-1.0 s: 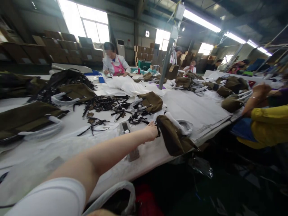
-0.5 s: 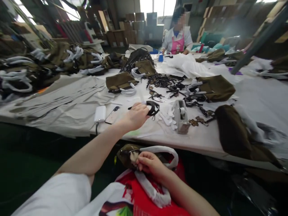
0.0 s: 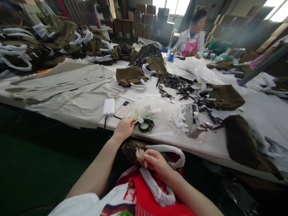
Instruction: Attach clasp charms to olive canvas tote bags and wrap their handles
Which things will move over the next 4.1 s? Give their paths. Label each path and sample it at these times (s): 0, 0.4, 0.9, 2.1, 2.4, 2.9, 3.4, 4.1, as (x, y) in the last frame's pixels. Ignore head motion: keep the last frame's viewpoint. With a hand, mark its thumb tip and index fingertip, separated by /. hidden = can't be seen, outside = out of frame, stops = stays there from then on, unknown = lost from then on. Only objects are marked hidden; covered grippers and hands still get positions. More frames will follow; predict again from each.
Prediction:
olive canvas tote bag with white-wrapped handles: (145, 157) (140, 154) (135, 154) (141, 155) (140, 156) (141, 154) stops
coiled black shoulder strap: (145, 125) (145, 125) (143, 128) (144, 130) stops
left hand: (136, 124)/(137, 123) (130, 136)/(126, 139) (123, 142)/(128, 138) (133, 142)/(131, 134) (134, 146)/(133, 146) (134, 149)/(137, 145) (136, 147)/(137, 146) (136, 150)/(137, 154)
right hand: (144, 155)/(143, 161) (137, 152)/(138, 158) (131, 152)/(132, 158) (136, 152)/(138, 150) (137, 155)/(138, 153) (141, 148)/(141, 150) (141, 150)/(140, 149) (138, 154)/(135, 154)

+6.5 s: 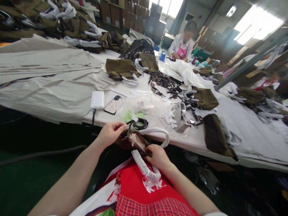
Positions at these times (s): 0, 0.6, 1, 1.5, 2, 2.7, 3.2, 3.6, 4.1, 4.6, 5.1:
olive canvas tote bag with white-wrapped handles: (137, 144) (133, 143) (128, 149) (127, 149) (125, 156) (126, 150) (124, 151) (125, 151) (124, 153) (126, 148) (127, 147)
coiled black shoulder strap: (140, 124) (126, 114) (128, 138) hidden hidden hidden hidden hidden hidden hidden hidden
left hand: (127, 125)/(127, 126) (128, 116)/(126, 112) (124, 138)/(127, 139) (131, 158)/(134, 158) (123, 145)/(121, 142) (121, 138)/(124, 138) (121, 138)/(122, 140) (122, 140)/(123, 141) (117, 149)/(121, 146) (113, 142)/(112, 143) (116, 145)/(122, 146)
right hand: (146, 158)/(147, 154) (139, 160)/(140, 158) (128, 159)/(128, 154) (132, 168)/(131, 163) (131, 166)/(130, 166) (132, 151)/(128, 152) (121, 155)/(124, 153) (118, 157)/(121, 161) (128, 150)/(128, 154) (133, 146)/(134, 150) (131, 147)/(131, 151)

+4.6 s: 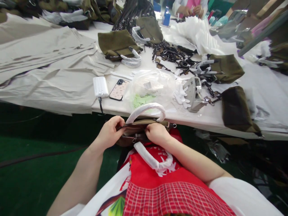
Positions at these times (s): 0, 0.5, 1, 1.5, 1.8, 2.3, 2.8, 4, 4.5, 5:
olive canvas tote bag with white-wrapped handles: (139, 132) (140, 131) (139, 132) (139, 133) (142, 133) (139, 136) (138, 134) hidden hidden (150, 125)
ring clasp charm with flower pendant: hidden hidden hidden hidden hidden hidden hidden hidden (217, 94) (209, 109)
left hand: (125, 128)/(124, 129) (128, 130)/(134, 131) (129, 133)/(129, 133) (126, 135)/(132, 136) (130, 140)/(140, 124) (123, 136)/(130, 118) (123, 129)/(131, 115) unknown
right hand: (146, 130)/(146, 133) (143, 131)/(144, 134) (141, 134)/(142, 137) (142, 130)/(143, 133) (134, 138)/(136, 144) (137, 145)/(132, 141) (139, 139)/(135, 141) (201, 104)/(195, 105) (218, 100)/(215, 101) (219, 106)/(213, 105)

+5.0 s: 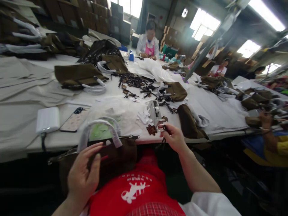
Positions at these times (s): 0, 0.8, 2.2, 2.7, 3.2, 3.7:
olive canvas tote bag with white-wrapped handles: (101, 163) (88, 173) (88, 173) (88, 173) (94, 173) (90, 175)
ring clasp charm with flower pendant: (158, 130) (129, 165) (126, 167) (129, 171) (125, 165) (123, 162)
left hand: (90, 163)/(91, 150) (122, 165)/(125, 160) (124, 161)/(124, 167) (113, 153)/(115, 155) (117, 137)/(114, 135) (116, 144)/(113, 147)
right hand: (163, 127)/(161, 126) (128, 163)/(126, 163) (128, 166)/(127, 168) (126, 159)/(125, 165) (120, 156)/(119, 160) (113, 151)/(113, 156)

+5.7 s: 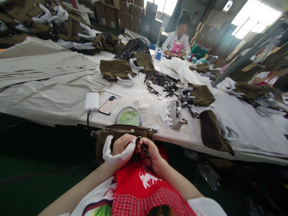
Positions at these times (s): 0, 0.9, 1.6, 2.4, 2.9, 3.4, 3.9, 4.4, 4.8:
olive canvas tote bag with white-wrapped handles: (122, 142) (123, 144) (124, 146) (126, 145) (128, 144) stops
ring clasp charm with flower pendant: (144, 149) (140, 140) (137, 139) (142, 140) hidden hidden hidden (140, 141) (140, 141)
thin tag string: hidden hidden hidden hidden hidden hidden (187, 137) (176, 149) (159, 147)
right hand: (142, 140)/(141, 144) (140, 138)/(139, 132) (164, 132)/(163, 130) (172, 132)/(170, 132) (176, 137)/(176, 133) (177, 136)/(176, 134) (188, 138)/(186, 139) (183, 150)/(181, 151) (173, 146)/(171, 144)

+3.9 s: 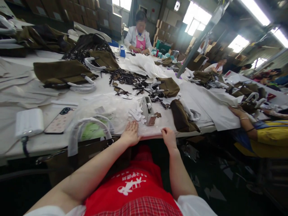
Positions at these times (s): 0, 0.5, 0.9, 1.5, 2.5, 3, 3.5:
ring clasp charm with flower pendant: hidden (109, 152) (109, 152) (108, 155) (108, 158) (105, 159) (105, 159)
thin tag string: (161, 130) (150, 147) (132, 151) (114, 157) (114, 152) (113, 153) (112, 153)
left hand: (141, 135)/(137, 123) (144, 155)/(146, 151) (117, 162)/(117, 170) (101, 156)/(105, 153) (111, 153)/(110, 152) (108, 154)/(109, 151) (108, 154)/(109, 150)
right hand: (162, 130)/(161, 132) (155, 145)/(155, 147) (146, 145)/(144, 144) (116, 158)/(116, 161) (119, 152)/(116, 155) (118, 152)/(117, 155) (116, 152)/(114, 155)

